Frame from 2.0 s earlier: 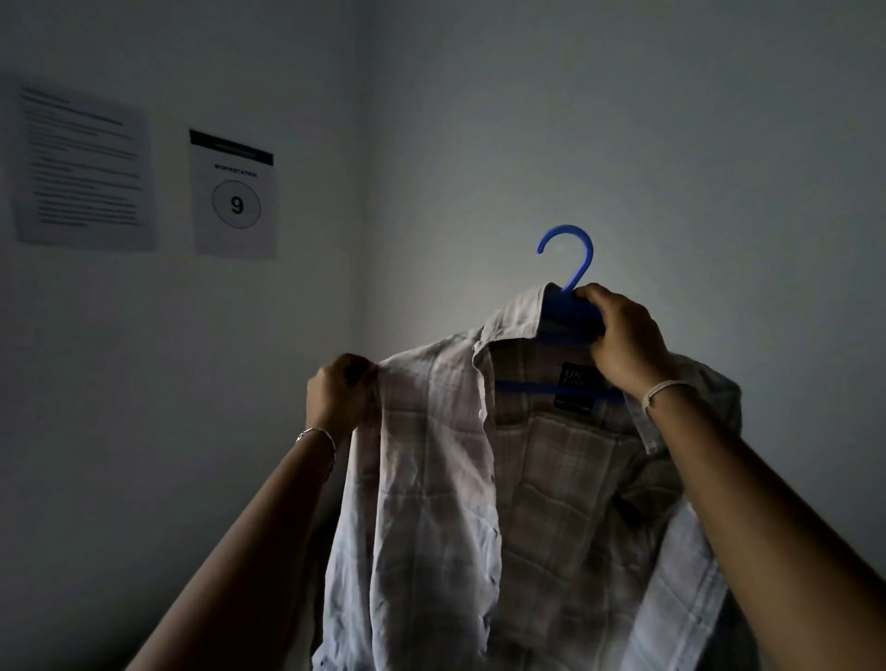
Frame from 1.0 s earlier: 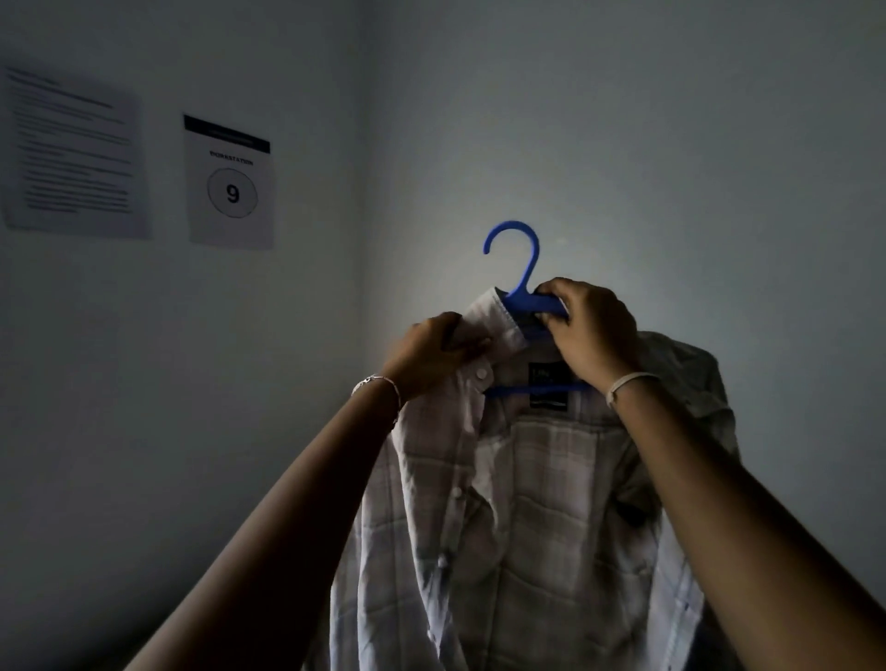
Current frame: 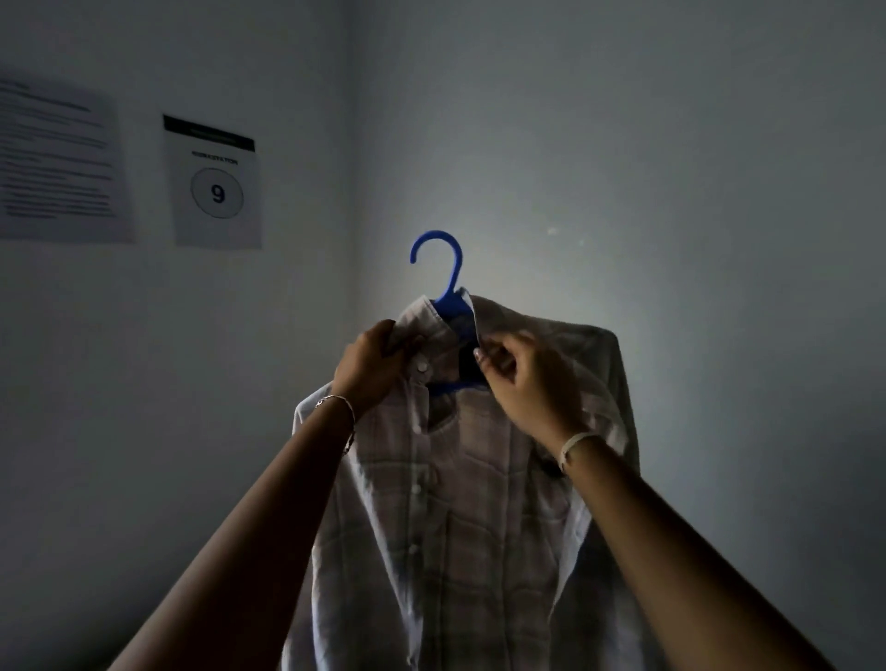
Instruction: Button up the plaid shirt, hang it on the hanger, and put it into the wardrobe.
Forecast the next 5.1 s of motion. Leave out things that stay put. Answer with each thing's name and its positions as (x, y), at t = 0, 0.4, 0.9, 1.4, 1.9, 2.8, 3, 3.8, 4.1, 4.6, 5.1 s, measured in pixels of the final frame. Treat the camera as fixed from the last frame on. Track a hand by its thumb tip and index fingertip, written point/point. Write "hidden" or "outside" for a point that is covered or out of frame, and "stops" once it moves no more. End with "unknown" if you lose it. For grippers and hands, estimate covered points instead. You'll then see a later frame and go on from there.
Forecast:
light plaid shirt: (460, 505) (459, 504) (452, 502) (452, 500) (464, 509) (460, 518) (433, 520) (269, 541) (305, 589) outside outside
blue plastic hanger: (453, 310) (450, 310) (448, 308) (439, 292) (459, 305) (448, 316) (421, 316) (318, 319) (378, 406) (458, 546) (471, 583)
left hand: (423, 338)/(398, 354) (417, 331)/(396, 353) (413, 325)/(399, 336) (409, 312)/(390, 339) (423, 322)/(405, 335) (422, 331)/(394, 354) (384, 335)/(363, 330) (282, 409)/(241, 376) (321, 452)/(320, 443) (417, 578)/(418, 574) (435, 626)/(438, 617)
right hand: (480, 351)/(483, 347) (548, 404)/(599, 351) (529, 396)/(523, 390) (526, 405)/(577, 357) (538, 340)/(546, 322) (496, 348)/(507, 342) (465, 348)/(480, 347) (333, 357)/(357, 378) (389, 435)/(407, 456) (470, 572)/(482, 581) (484, 612)/(498, 614)

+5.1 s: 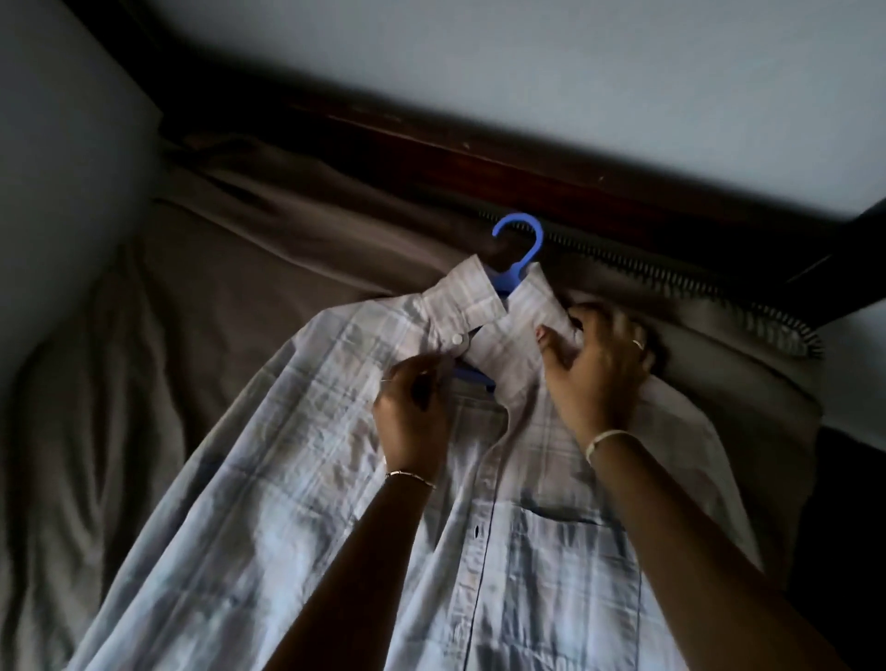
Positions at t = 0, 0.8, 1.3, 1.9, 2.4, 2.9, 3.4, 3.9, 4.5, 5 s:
light plaid shirt: (464, 533) (468, 527) (470, 523) (469, 526) (471, 514) stops
left hand: (437, 377)/(439, 360) (461, 343)/(458, 330) (461, 334)/(455, 335) (471, 339)/(473, 355) (476, 351)/(480, 354) (487, 366)/(485, 360) (484, 358)/(488, 361) (484, 358)/(475, 350) (499, 372)/(489, 354) (499, 385)/(488, 352)
right hand: (544, 330)/(573, 319) (479, 393)/(497, 365) (488, 357)/(502, 340) (499, 337)/(506, 340) (512, 349)/(510, 363) (496, 361)/(496, 353) (480, 380)/(521, 374) (525, 359)/(510, 376) (509, 370)/(498, 364) (507, 383)/(510, 371)

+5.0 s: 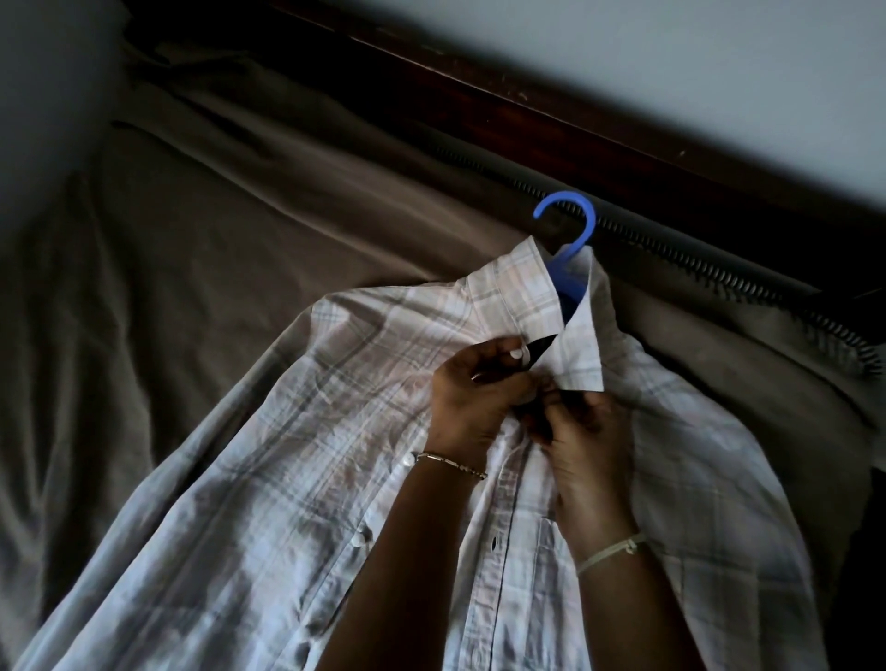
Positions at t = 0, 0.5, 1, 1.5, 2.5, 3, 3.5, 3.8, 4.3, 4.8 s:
light plaid shirt: (498, 533) (495, 532) (495, 533) (499, 529) (497, 523) (494, 522) stops
left hand: (532, 384)/(522, 346) (534, 382)/(523, 341) (540, 390)/(525, 341) (516, 364)/(504, 354) (508, 354)/(516, 345) (529, 348)/(528, 349) (525, 355)/(520, 351) (524, 355)/(519, 356) (541, 366)/(522, 358) (517, 348)/(520, 350)
right hand: (541, 382)/(542, 368) (539, 380)/(534, 372) (542, 391)/(528, 380) (539, 359)/(541, 370) (540, 361)/(541, 363) (541, 357)/(541, 360) (532, 365)/(535, 357) (529, 370)/(529, 362) (520, 368)/(530, 358) (514, 367)/(525, 360)

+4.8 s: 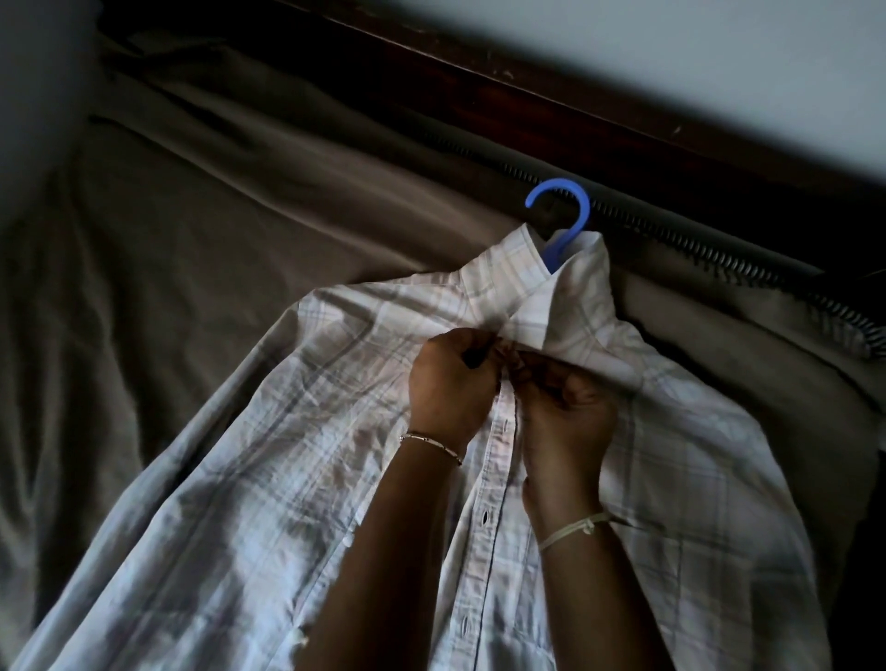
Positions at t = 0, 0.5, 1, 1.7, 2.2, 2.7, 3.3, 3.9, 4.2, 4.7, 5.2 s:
light plaid shirt: (482, 515) (479, 520) (480, 521) (479, 524) (471, 557) (462, 584) (466, 565) (468, 560) (469, 574) (472, 582) (455, 605)
left hand: (508, 340)/(512, 342) (501, 347)/(508, 345) (501, 350)/(512, 353) (486, 344)/(478, 341) (456, 411)/(440, 397) (462, 425)/(458, 422) (477, 443)/(482, 440) (475, 439)/(472, 436) (485, 435)/(481, 446) (471, 429)/(480, 441) (431, 518)/(414, 481)
right hand: (506, 360)/(517, 353) (512, 367)/(513, 355) (497, 364)/(507, 361) (498, 357)/(516, 357) (482, 439)/(510, 419) (491, 436)/(492, 432) (485, 449)/(485, 437) (489, 438)/(488, 436) (477, 446)/(482, 437) (487, 444)/(485, 435) (452, 538)/(483, 521)

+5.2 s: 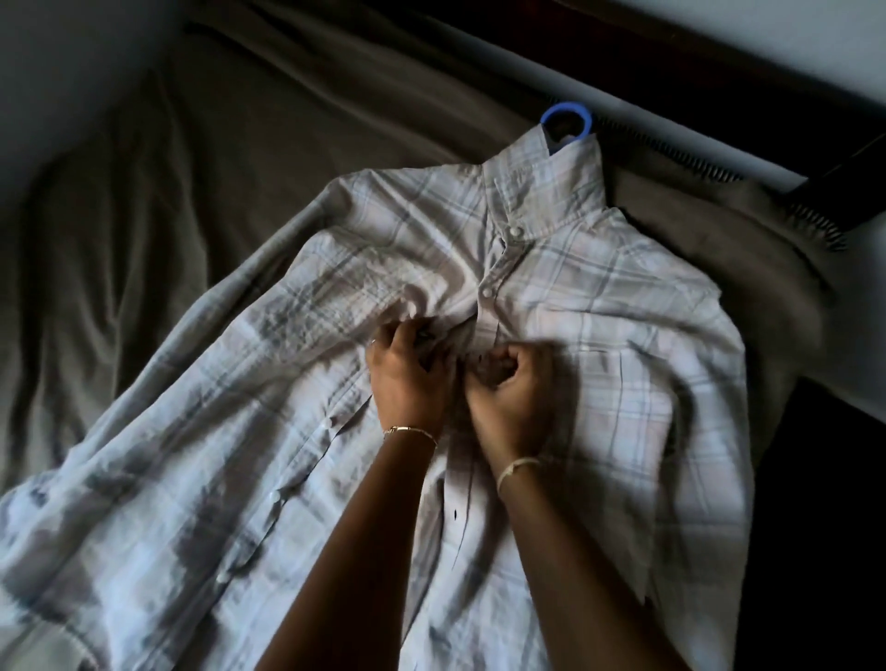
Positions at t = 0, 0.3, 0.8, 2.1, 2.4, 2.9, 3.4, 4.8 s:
light plaid shirt: (457, 422) (454, 427) (445, 439) (454, 443) (445, 444) (448, 442) (445, 447) (398, 468)
left hand: (444, 350)/(431, 327) (436, 340)/(433, 327) (435, 343)/(433, 339) (449, 354)/(440, 347) (455, 366)/(448, 363) (445, 378)/(445, 375) (451, 375)/(446, 381) (350, 431)/(343, 413)
right hand: (460, 366)/(486, 356) (467, 352)/(491, 342) (497, 367)/(496, 360) (468, 369)/(467, 363) (459, 384)/(458, 374) (444, 371)/(450, 368) (445, 383)/(449, 373) (429, 479)/(427, 463)

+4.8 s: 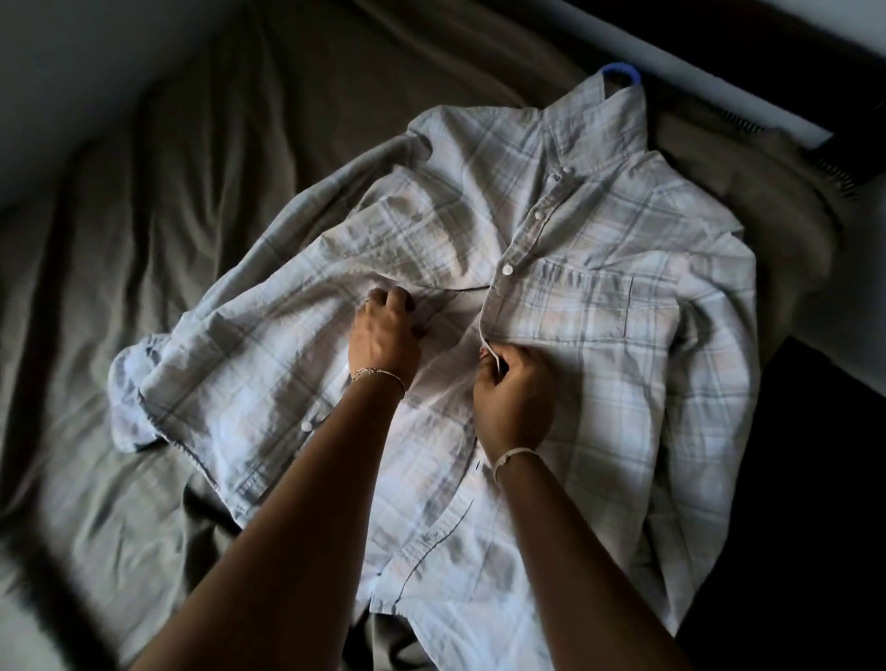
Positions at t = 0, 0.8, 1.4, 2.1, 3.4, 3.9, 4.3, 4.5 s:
light plaid shirt: (457, 353) (456, 371) (465, 364) (468, 374) stops
left hand: (415, 323)/(410, 308) (432, 346)/(429, 341) (463, 319)/(448, 307) (475, 338)/(476, 338) (474, 341)/(474, 344) (479, 337)/(465, 347) (470, 337)/(465, 344) (468, 340)/(470, 347)
right hand: (486, 358)/(484, 346) (487, 357)/(485, 346) (490, 332)/(491, 329) (487, 333)/(489, 337) (477, 345)/(481, 339) (470, 352)/(477, 342) (469, 350)/(476, 342) (474, 340)/(477, 339)

